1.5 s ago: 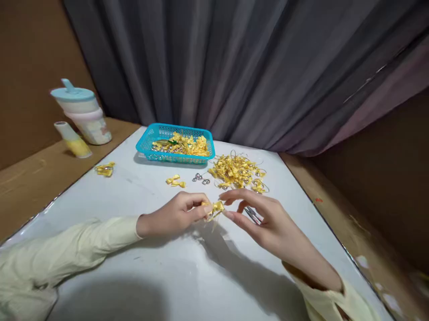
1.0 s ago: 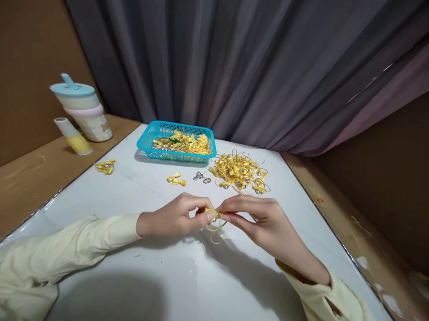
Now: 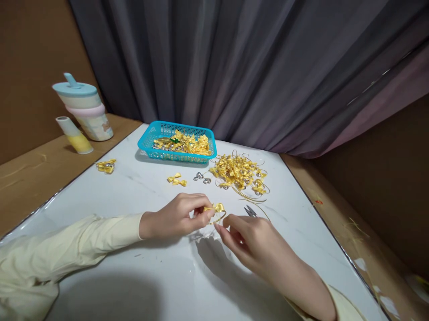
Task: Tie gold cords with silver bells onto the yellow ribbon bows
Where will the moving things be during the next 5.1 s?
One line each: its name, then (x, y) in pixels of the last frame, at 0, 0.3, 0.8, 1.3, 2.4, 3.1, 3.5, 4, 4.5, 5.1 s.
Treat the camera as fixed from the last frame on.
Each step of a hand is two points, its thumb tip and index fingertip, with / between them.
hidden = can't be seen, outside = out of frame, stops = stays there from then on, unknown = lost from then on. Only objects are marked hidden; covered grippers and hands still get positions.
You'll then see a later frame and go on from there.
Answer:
yellow ribbon bow with gold cord and bell: (215, 210) (215, 218) (212, 219) (215, 222) (213, 225) (215, 234) (212, 230) (214, 232) (216, 228) (216, 228)
sewing needle with yellow thread: (215, 223) (217, 222) (220, 220) (222, 218) hidden (238, 218) hidden hidden hidden hidden
left hand: (211, 211)/(204, 222) (213, 218)/(204, 228) (209, 222)/(202, 230) (209, 224)/(204, 233) (209, 228)/(203, 235) (212, 235)/(203, 242) (212, 233)/(205, 241) (213, 237)/(205, 244) (214, 226)/(205, 238) (214, 229)/(206, 240)
right hand: (223, 227)/(233, 243) (231, 219)/(233, 219) (224, 224)/(217, 224) (232, 225)/(233, 238) unknown

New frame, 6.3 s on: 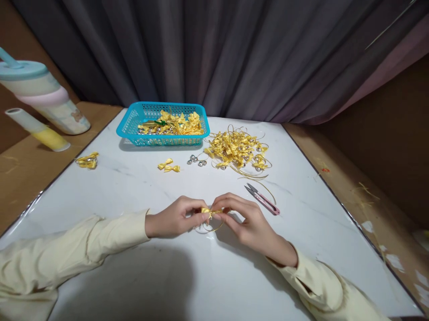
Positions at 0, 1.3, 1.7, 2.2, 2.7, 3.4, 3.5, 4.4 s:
yellow ribbon bow with gold cord and bell: (210, 212) (211, 205) (210, 204) (210, 202) stops
sewing needle with yellow thread: hidden hidden (218, 214) (215, 214) (211, 212) (209, 211) (209, 210) (230, 200)
left hand: (210, 215)/(205, 225) (209, 204)/(205, 216) (207, 202)/(204, 214) (207, 200)/(205, 212) stops
right hand: (217, 213)/(213, 216) (220, 212)/(219, 220) (220, 218)/(217, 229) (218, 216)/(212, 227) (220, 213)/(212, 219) (218, 214)/(211, 221) (218, 214)/(210, 221) (232, 209)/(228, 197)

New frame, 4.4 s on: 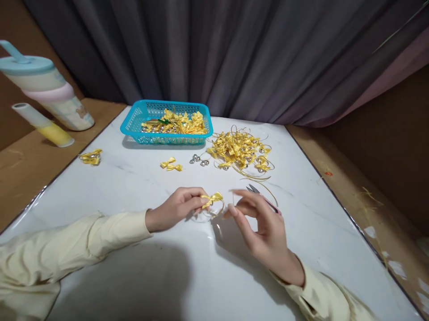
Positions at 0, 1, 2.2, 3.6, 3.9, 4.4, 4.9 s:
yellow ribbon bow with gold cord and bell: (212, 200) (205, 215) (207, 216) (207, 213) (207, 212) (207, 212) (211, 212)
sewing needle with yellow thread: (233, 201) (220, 201) (221, 201) (223, 201) (223, 200) (225, 198) (227, 196)
left hand: (208, 198)/(205, 211) (209, 212)/(204, 224) (208, 213)/(202, 224) (211, 212)/(205, 221) stops
right hand: (234, 210)/(231, 198) (222, 222)/(209, 216) (219, 215)/(208, 215) (224, 218)/(210, 214) (222, 217)/(209, 212) (222, 216)/(209, 212) (226, 212)/(215, 207)

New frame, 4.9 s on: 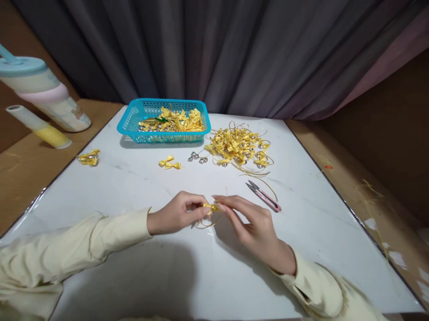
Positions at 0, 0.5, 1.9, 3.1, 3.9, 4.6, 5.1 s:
yellow ribbon bow with gold cord and bell: (210, 209) (211, 203) (212, 197) stops
left hand: (211, 209)/(207, 219) (210, 201)/(205, 211) (208, 194)/(200, 204) stops
right hand: (226, 207)/(214, 204) (240, 193)/(234, 196) (218, 213)/(214, 219) stops

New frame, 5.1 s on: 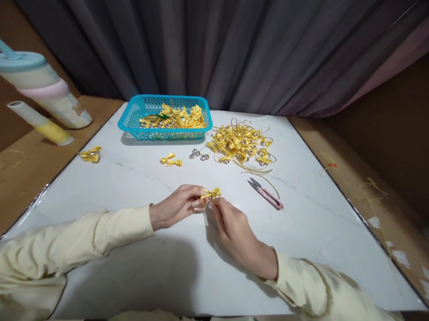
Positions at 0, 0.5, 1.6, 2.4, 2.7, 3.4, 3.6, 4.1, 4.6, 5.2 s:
yellow ribbon bow with gold cord and bell: (212, 195) (212, 195) (211, 199) (207, 205) (207, 204) (205, 203) (208, 203) (212, 205) (213, 211) (213, 209)
sewing needle with yellow thread: hidden hidden (230, 196) hidden hidden hidden hidden (239, 182) (238, 164) (238, 178)
left hand: (209, 194)/(198, 202) (209, 193)/(205, 204) (209, 198)/(204, 209) (209, 204)/(204, 213) (210, 204)/(204, 213) (208, 210)/(204, 215) (207, 208)/(200, 213) (205, 211)/(201, 215) (212, 213)/(203, 219) (213, 210)/(203, 216)
right hand: (216, 209)/(212, 217) (215, 205)/(209, 210) (235, 193)/(234, 188) (218, 208)/(212, 207) (219, 209)/(210, 209) (213, 205)/(208, 211) (217, 203)/(210, 210) (249, 182)/(243, 196) (243, 160)/(233, 168) (239, 180)/(228, 160)

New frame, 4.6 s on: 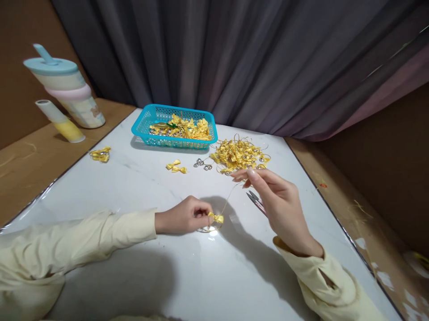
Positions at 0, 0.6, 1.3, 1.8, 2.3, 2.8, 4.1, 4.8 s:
yellow ribbon bow with gold cord and bell: (216, 218) (216, 216) (214, 215) (213, 218) (214, 215) (217, 211) (217, 200) (221, 202)
sewing needle with yellow thread: (244, 177) (242, 189) hidden hidden hidden hidden (226, 212) hidden
left hand: (214, 221)/(205, 226) (216, 218)/(206, 223) (214, 214)/(208, 222) (214, 214)/(209, 224) (216, 216)/(209, 224) (216, 212)/(209, 222) (215, 202)/(212, 209) (217, 207)/(217, 213)
right hand: (249, 174)/(239, 180) (244, 191)/(234, 172) (222, 219)/(217, 218) (224, 221)/(215, 221) (224, 219)/(217, 221) (237, 208)/(225, 198) (230, 213)/(223, 215) (220, 214)/(214, 224)

